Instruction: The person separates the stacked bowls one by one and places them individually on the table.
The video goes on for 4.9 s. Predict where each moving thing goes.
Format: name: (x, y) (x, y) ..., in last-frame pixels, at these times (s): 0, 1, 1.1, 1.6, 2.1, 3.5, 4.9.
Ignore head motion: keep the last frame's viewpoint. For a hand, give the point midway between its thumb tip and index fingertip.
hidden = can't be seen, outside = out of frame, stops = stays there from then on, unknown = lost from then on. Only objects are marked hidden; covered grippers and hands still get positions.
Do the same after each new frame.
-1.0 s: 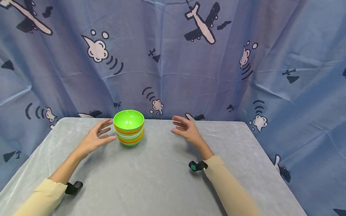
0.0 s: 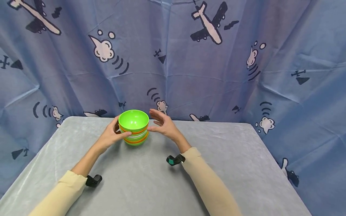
green plastic bowl: (134, 121) (134, 120) (134, 120) (139, 113) (156, 111) (175, 123) (177, 125)
right hand: (156, 119) (146, 118) (146, 118) (150, 112) (167, 110) (184, 123) (191, 118)

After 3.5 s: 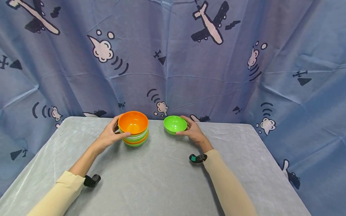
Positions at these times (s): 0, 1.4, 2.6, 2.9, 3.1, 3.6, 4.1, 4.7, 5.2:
orange plastic bowl: (133, 122) (133, 122) (133, 122) (133, 122) (133, 124) (134, 123) (137, 118) (160, 118) (183, 117)
right hand: (184, 124) (191, 119) (156, 122) (150, 123) (147, 123) (146, 122) (150, 117) (171, 117) (194, 117)

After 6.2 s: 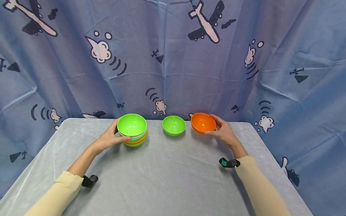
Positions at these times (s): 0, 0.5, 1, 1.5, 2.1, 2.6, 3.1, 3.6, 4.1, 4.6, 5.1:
orange plastic bowl: (203, 123) (198, 126) stops
right hand: (213, 123) (209, 125) (212, 122) (209, 118) (188, 120) (167, 122) (154, 123) (147, 124) (143, 124) (144, 122) (147, 118)

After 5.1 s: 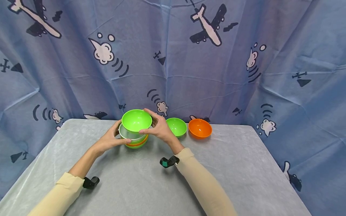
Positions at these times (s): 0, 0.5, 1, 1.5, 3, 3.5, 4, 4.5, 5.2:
green plastic bowl: (137, 121) (144, 119) (158, 117) (176, 119) (226, 123) (226, 129) stops
right hand: (149, 120) (156, 118) (170, 116) (188, 118) (237, 123) (236, 127) (234, 130) (236, 119) (201, 118)

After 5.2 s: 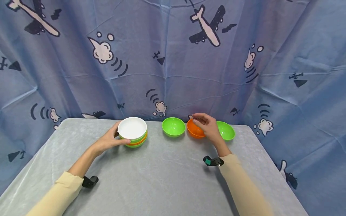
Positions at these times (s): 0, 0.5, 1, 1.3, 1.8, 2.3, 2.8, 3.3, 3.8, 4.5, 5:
white plastic bowl: (132, 128) (132, 128) (132, 128) (132, 128) (132, 128) (132, 125) (152, 115) (187, 120) (219, 121) (244, 122) (253, 126)
right hand: (199, 118) (178, 119) (161, 123) (152, 125) (145, 127) (145, 123) (164, 115) (197, 121) (228, 123) (253, 124) (260, 129)

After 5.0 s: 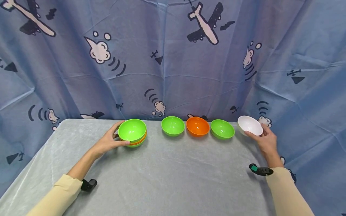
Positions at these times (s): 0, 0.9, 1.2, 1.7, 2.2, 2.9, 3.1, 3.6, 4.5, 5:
right hand: (258, 127) (259, 124) (254, 122) (230, 119) (207, 119) (182, 121) (179, 121) (166, 123) (146, 129) (143, 128)

